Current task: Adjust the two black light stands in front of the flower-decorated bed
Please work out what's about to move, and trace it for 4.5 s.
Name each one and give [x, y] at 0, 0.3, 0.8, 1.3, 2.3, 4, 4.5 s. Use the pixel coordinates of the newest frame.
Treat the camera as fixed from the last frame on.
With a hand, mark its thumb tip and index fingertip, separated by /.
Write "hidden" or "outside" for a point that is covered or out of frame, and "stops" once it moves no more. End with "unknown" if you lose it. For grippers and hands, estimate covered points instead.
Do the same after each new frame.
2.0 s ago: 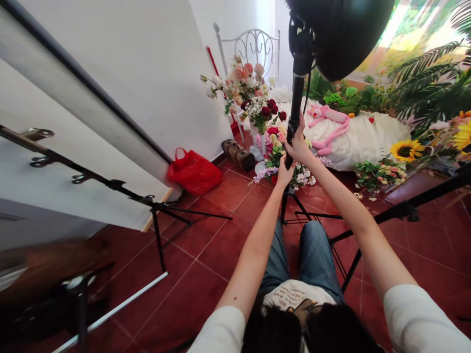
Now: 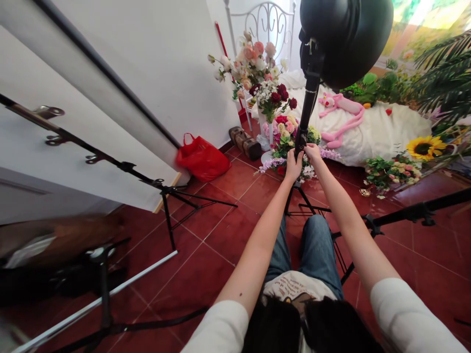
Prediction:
black light stand with dome reflector lamp: [304, 126] [304, 126] [304, 124] [303, 127] [300, 144] stops
black light stand with LED studio light: [422, 210] [422, 210] [422, 210] [422, 210] outside outside [466, 188]
left hand: [302, 150]/[300, 150] [302, 149]/[300, 150] [301, 150]/[300, 150] [303, 152]/[299, 149] [453, 192]/[448, 201] [452, 204]/[435, 202] [426, 199]/[425, 202]

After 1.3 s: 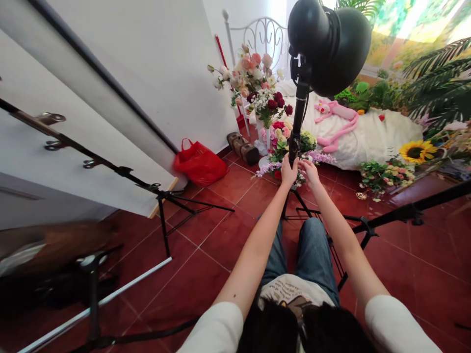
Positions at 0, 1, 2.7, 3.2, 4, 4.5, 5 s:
black light stand with dome reflector lamp: [297, 132] [294, 148] stops
black light stand with LED studio light: [412, 210] outside outside [451, 188] stops
left hand: [297, 155]/[294, 153] [440, 192]/[436, 201] [440, 204]/[424, 203] [417, 199]/[415, 202] [439, 212]/[420, 207] stops
right hand: [300, 160]/[303, 161] [415, 227]/[413, 225] [444, 174]/outside [411, 192]/[425, 174] [413, 227]/[421, 228] [407, 214]/[414, 230] [424, 212]/[410, 229]

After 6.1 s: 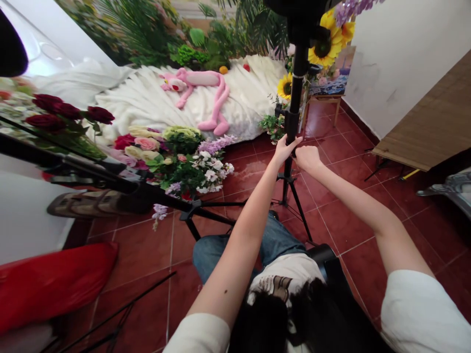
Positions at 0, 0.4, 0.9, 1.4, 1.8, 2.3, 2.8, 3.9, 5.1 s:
black light stand with dome reflector lamp: [107, 178] [107, 178] [107, 178] [70, 170] [48, 160] [66, 155] [69, 157] [65, 157] [10, 156]
left hand: [303, 138]/[296, 141] [302, 138]/[296, 140] [235, 165]/[235, 164] [112, 181]/[106, 182] [114, 181]/[119, 175] [122, 178]/[118, 175] [120, 178]/[120, 174] [123, 181]/[123, 176] [104, 187]/[131, 178]
right hand: [293, 154]/[298, 153] [288, 153]/[295, 162] [288, 152]/[299, 161] [289, 157]/[291, 169] [187, 174]/[202, 183] [127, 170]/[148, 180] [156, 175]/[160, 183] [143, 167]/[148, 170] [43, 174]/[42, 151]

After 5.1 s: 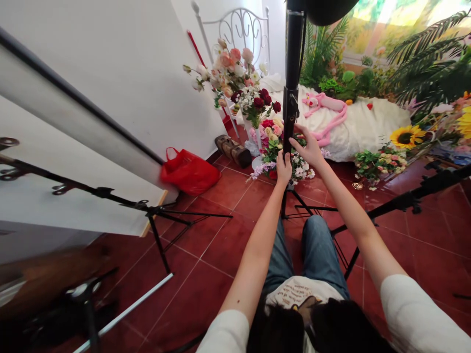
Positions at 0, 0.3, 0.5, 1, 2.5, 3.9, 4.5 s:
black light stand with LED studio light: [434, 182] [434, 182] [434, 182] [434, 182] [434, 182] [449, 172] [449, 173]
left hand: [287, 153]/[290, 154] [287, 153]/[290, 153] [287, 153]/[290, 153] [288, 153]/[291, 153] [290, 152]/[289, 151] [427, 194]/[420, 190] [430, 194]/[420, 191]
right hand: [290, 137]/[288, 126] [296, 144]/[292, 147] [294, 145]/[293, 147] [286, 149]/[293, 148] [289, 146]/[298, 153] [414, 202]/[408, 209] [412, 213]/[407, 214]

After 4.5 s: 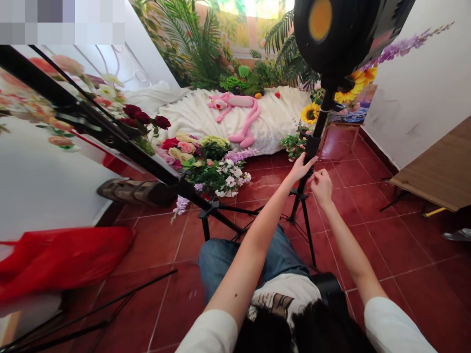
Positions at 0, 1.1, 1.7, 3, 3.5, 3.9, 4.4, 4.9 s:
black light stand with LED studio light: [316, 137] [320, 122] [319, 126] stops
left hand: [318, 158]/[314, 158] [314, 156]/[313, 158] [313, 154]/[314, 160] [313, 154]/[314, 160] [313, 153]/[314, 159] [312, 154]/[315, 159] [309, 161]/[310, 159] [205, 165]/[207, 169]
right hand: [313, 179]/[310, 182] [303, 117]/[308, 121] [313, 158]/[321, 156] [311, 174]/[321, 180] [308, 173]/[315, 174] [304, 172]/[310, 177] [305, 167]/[318, 180] [307, 169]/[319, 181]

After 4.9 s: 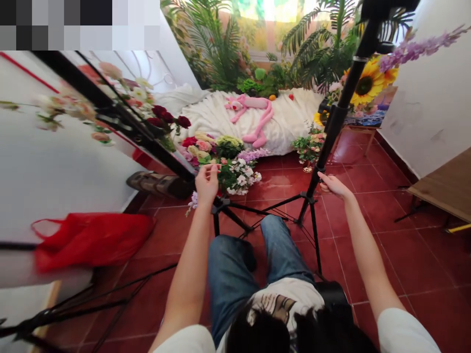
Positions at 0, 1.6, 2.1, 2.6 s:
black light stand with dome reflector lamp: [151, 145] [110, 138] [98, 143] [112, 141]
black light stand with LED studio light: [333, 131] [307, 174] stops
left hand: [218, 164]/[220, 167] [176, 163]/[185, 165] stops
right hand: [317, 173]/[329, 185] [191, 164]/[204, 176] unknown

